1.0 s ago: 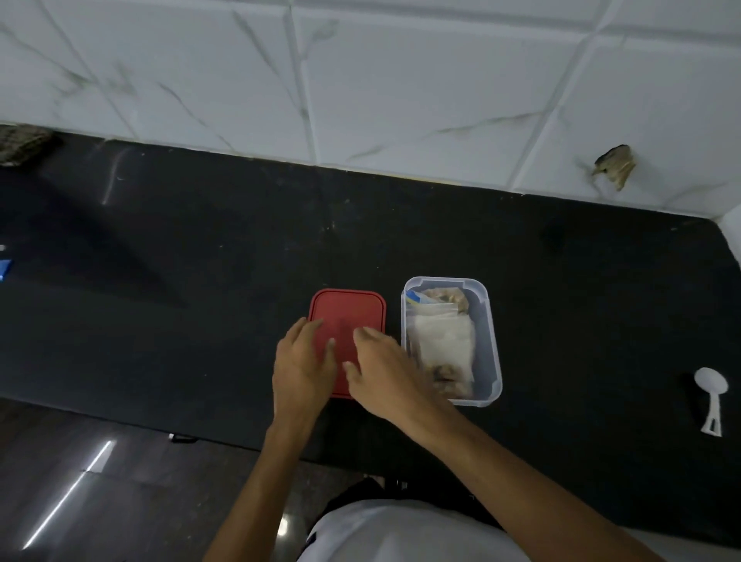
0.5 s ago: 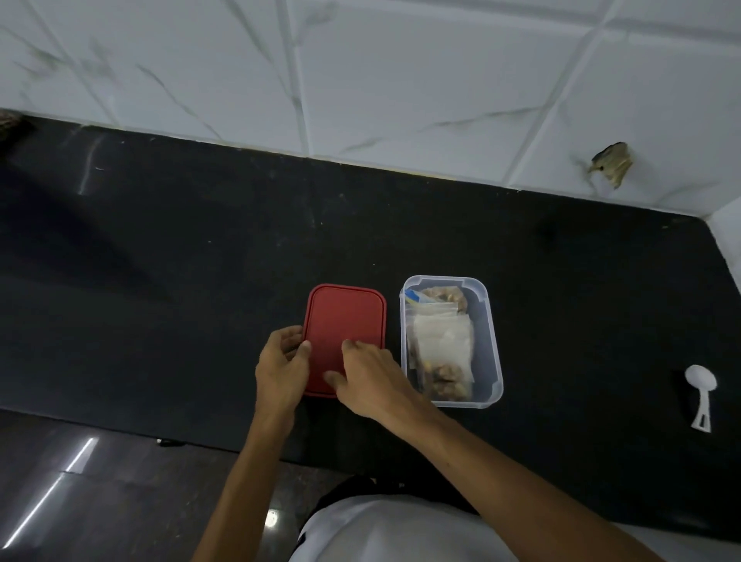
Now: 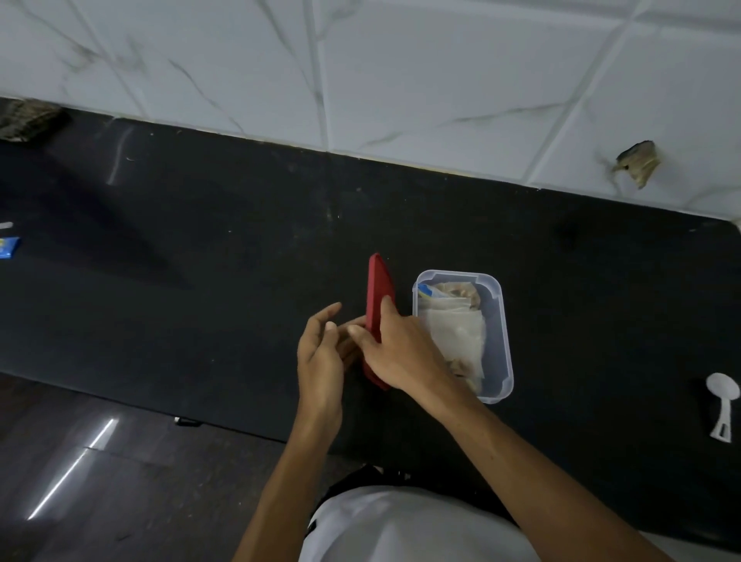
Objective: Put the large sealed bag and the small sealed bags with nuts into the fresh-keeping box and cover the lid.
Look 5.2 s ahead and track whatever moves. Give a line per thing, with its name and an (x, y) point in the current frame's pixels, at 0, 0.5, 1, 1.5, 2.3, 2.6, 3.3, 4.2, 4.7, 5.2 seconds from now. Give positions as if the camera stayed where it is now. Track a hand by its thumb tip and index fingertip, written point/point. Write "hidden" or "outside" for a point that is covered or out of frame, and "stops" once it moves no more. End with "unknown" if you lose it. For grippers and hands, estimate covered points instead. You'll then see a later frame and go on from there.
red rectangular lid: (379, 320) (431, 317) (464, 334) (463, 335) (465, 332) (461, 326) stops
white plastic spoon: (724, 404) (724, 404) (724, 404) (724, 404) (724, 404) (724, 404) (724, 404) (724, 404) (727, 401) (591, 343)
left hand: (329, 323)/(340, 306) (377, 314)/(359, 296) (414, 322)/(404, 293) (419, 322)/(406, 296) (461, 298)/(438, 262) (455, 295)/(430, 259) (453, 293)/(435, 257) (689, 389)/(685, 371) (719, 417)/outside (583, 366)/(618, 352)
right hand: (348, 325)/(382, 290) (481, 310)/(476, 275) (505, 342)/(519, 314) (508, 338)/(515, 316) (471, 301)/(495, 266) (470, 303)/(501, 272) (466, 299)/(490, 269) (723, 398)/(722, 384) (724, 410)/(722, 404) (590, 355)/(582, 342)

